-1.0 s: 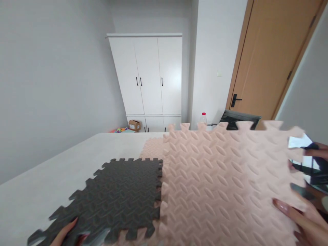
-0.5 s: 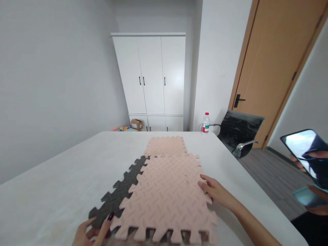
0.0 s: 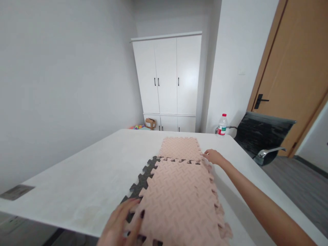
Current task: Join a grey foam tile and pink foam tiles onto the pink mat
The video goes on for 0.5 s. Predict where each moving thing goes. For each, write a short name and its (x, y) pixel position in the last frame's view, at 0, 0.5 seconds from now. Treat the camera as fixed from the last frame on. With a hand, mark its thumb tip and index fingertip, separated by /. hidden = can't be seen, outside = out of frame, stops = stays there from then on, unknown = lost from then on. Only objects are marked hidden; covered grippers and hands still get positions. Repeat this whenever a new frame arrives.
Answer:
left hand: (130, 216)/(129, 204) (166, 221)/(176, 213)
right hand: (204, 156)/(204, 158) (191, 147)/(192, 150)

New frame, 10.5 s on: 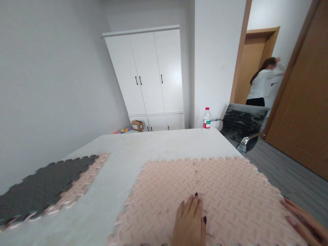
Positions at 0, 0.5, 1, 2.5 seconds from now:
left hand: (198, 220)/(202, 201) (207, 221)/(207, 201) (214, 220)/(206, 201) (210, 227)/(212, 215)

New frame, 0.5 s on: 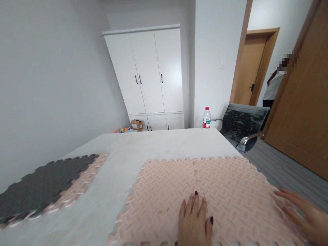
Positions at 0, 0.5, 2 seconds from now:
left hand: (206, 219)/(206, 200) (213, 218)/(206, 200) (209, 225)/(211, 213)

